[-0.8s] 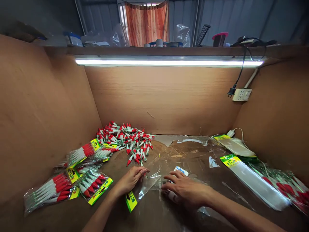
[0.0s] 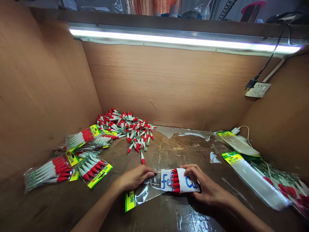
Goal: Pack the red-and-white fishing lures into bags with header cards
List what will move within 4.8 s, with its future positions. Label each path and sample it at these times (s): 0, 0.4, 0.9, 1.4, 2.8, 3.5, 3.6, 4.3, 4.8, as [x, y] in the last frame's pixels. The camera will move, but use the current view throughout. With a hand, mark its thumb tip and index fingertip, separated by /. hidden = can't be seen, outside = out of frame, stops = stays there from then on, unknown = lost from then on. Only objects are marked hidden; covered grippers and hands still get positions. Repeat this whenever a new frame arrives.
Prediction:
clear bag with yellow header card: [143, 193] [144, 192] [136, 190] [147, 188] [147, 200] [147, 193] [148, 193] [148, 188] [152, 184]
folded white card with blue lettering: [182, 181] [180, 185] [181, 185] [183, 186] [189, 178] [190, 186] [190, 185] [184, 186] [184, 187]
bunch of five red-and-white lures: [176, 181] [173, 185] [173, 185] [175, 186] [182, 178] [183, 187] [184, 187] [176, 186] [176, 187]
left hand: [155, 173]/[157, 175] [156, 180]/[161, 169] [159, 190]/[156, 176] [149, 198]/[153, 178] [160, 175]/[157, 181] [162, 174]/[161, 180] [164, 176]/[163, 181] [178, 204]/[174, 182] [172, 189]/[172, 191]
right hand: [198, 193]/[188, 179] [196, 199]/[185, 184] [196, 200]/[184, 182] [198, 199]/[187, 183] [202, 191]/[193, 177] [204, 196]/[194, 182] [204, 195]/[194, 182] [198, 200]/[185, 179] [197, 202]/[184, 171]

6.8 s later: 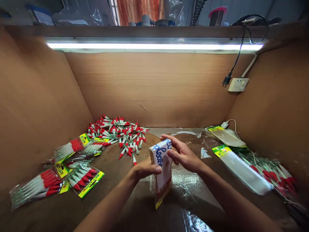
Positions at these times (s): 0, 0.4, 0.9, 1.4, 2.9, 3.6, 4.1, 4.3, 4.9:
clear bag with yellow header card: [162, 182] [163, 185] [162, 183] [166, 161] [166, 162] [162, 172] [164, 180] [164, 184] [169, 176]
folded white card with blue lettering: [162, 162] [171, 142] [183, 141] stops
bunch of five red-and-white lures: [163, 187] [162, 181] [162, 179] [166, 160] [166, 162] [162, 172] [164, 179] [164, 182] [169, 174]
left hand: [160, 171]/[174, 156] [151, 155]/[171, 154] [151, 149]/[170, 148] [171, 164]/[172, 163] [169, 163]/[170, 159] [161, 152]/[164, 153] [164, 159]/[168, 164] [166, 158]/[170, 163] [162, 151]/[167, 151]
right hand: [167, 151]/[162, 137] [180, 132]/[178, 132] [166, 149]/[164, 151] [172, 142]/[171, 137] [173, 142]/[169, 133] [163, 151]/[158, 149] [167, 151]/[165, 154] [168, 148]/[167, 150] [233, 143]/[227, 136]

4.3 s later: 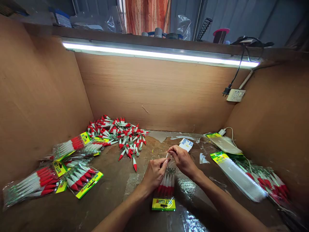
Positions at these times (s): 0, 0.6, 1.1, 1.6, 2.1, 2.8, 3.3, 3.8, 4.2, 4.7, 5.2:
clear bag with yellow header card: [166, 186] [171, 179] [173, 193] [174, 199] [175, 200] [173, 208] [102, 175] [42, 147] stops
folded white card with blue lettering: [186, 145] [186, 145] [186, 145] [186, 145] [186, 145] [186, 145] [186, 145] [171, 148] [156, 179] [150, 172] [150, 164]
bunch of five red-and-white lures: [166, 185] [171, 177] [173, 189] [173, 193] [174, 195] [172, 206] [101, 175] [41, 149] stops
red-and-white fishing lure: [135, 164] [135, 164] [135, 164] [135, 164] [135, 164] [135, 164] [135, 164] [135, 164] [135, 164] [150, 146] [153, 155]
left hand: [169, 161]/[172, 166] [166, 154]/[169, 154] [173, 168]/[172, 171] [173, 182]/[174, 167] [172, 190]/[177, 178] [176, 194]/[173, 181] unknown
right hand: [171, 151]/[169, 153] [233, 149]/[227, 143] [177, 168]/[177, 171] [177, 173]/[176, 175] [183, 180]/[176, 181] [199, 174]/[192, 168] [196, 161]/[191, 150] [177, 148]/[175, 148] [144, 159]/[149, 159] [151, 150]/[151, 152] [160, 169]/[159, 172]

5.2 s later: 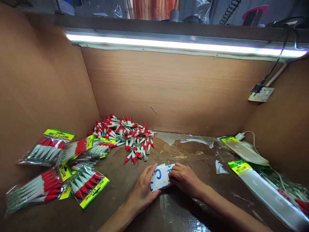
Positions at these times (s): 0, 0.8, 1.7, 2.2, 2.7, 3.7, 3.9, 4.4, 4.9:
red-and-white fishing lure: [163, 161] [169, 181] [168, 180] [168, 180] [168, 180] [168, 178] [168, 181] [170, 184] [170, 180]
red-and-white fishing lure: [152, 133] [153, 136] [169, 175] [167, 174] [166, 173] [165, 172] [165, 175] [166, 177] [168, 175]
red-and-white fishing lure: hidden hidden hidden hidden hidden hidden hidden [156, 136] [173, 164]
left hand: [156, 189]/[159, 164] [153, 191]/[157, 163] [155, 185]/[157, 161] [154, 186]/[155, 160] [154, 185]/[156, 159] [154, 185]/[155, 160] [154, 189]/[156, 162] stops
right hand: [171, 178]/[170, 181] [159, 139]/[159, 140] [169, 171]/[167, 171] [155, 146]/[152, 146] unknown

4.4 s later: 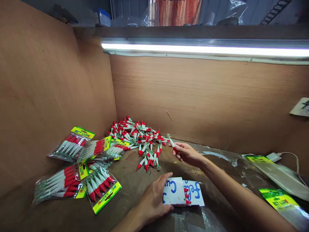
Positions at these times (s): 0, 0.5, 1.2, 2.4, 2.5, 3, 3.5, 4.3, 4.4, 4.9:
folded white card with blue lettering: [182, 193] [180, 189] [183, 195] [185, 200] [186, 201] [188, 206] [191, 210] [188, 203] stops
red-and-white fishing lure: [187, 203] [187, 199] [190, 206] [192, 211] [193, 212] [195, 220] [198, 225] [195, 218] stops
red-and-white fishing lure: [186, 197] [186, 193] [188, 199] [191, 205] [192, 206] [195, 213] [197, 217] [194, 210] stops
red-and-white fishing lure: [186, 190] [186, 188] [187, 194] hidden hidden [193, 207] [196, 210] [193, 203] stops
red-and-white fishing lure: [172, 144] [191, 180] [186, 188] hidden hidden [193, 200] [196, 203] [193, 197] stops
red-and-white fishing lure: hidden hidden hidden [159, 165] [160, 165] [174, 165] [168, 156] [205, 191] stops
left hand: [170, 208]/[173, 174] [170, 204]/[173, 174] [173, 214]/[173, 176] [175, 218]/[176, 179] [175, 219]/[177, 180] [177, 225]/[180, 184] [178, 230]/[183, 187] [175, 218]/[180, 182] stops
right hand: [174, 146]/[169, 147] [199, 182]/[196, 181] [159, 155]/[150, 149] [166, 166]/[166, 167] [168, 165]/[167, 166] [183, 167]/[183, 169] [173, 160]/[174, 162] [218, 197]/[214, 196] [220, 197]/[216, 197] [219, 198]/[216, 200]

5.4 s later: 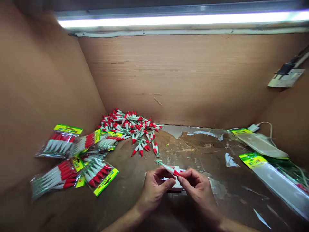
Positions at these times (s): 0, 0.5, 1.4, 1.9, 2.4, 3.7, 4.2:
folded white card with blue lettering: [176, 180] [176, 180] [177, 178] [180, 174] [180, 175] [178, 173] [178, 173]
red-and-white fishing lure: [169, 169] [165, 169] [186, 154] [195, 160] [196, 160] [181, 185] [182, 186]
left hand: [175, 179]/[175, 171] [160, 166]/[169, 163] [171, 192]/[170, 159] [171, 185]/[170, 156] [171, 187]/[171, 158] [184, 188]/[185, 194] [185, 191]/[186, 195]
right hand: [179, 177]/[179, 180] [172, 178]/[172, 180] [196, 157]/[196, 158] [207, 164]/[204, 165] [205, 165]/[204, 166] [188, 184]/[183, 184] [188, 185]/[187, 190]

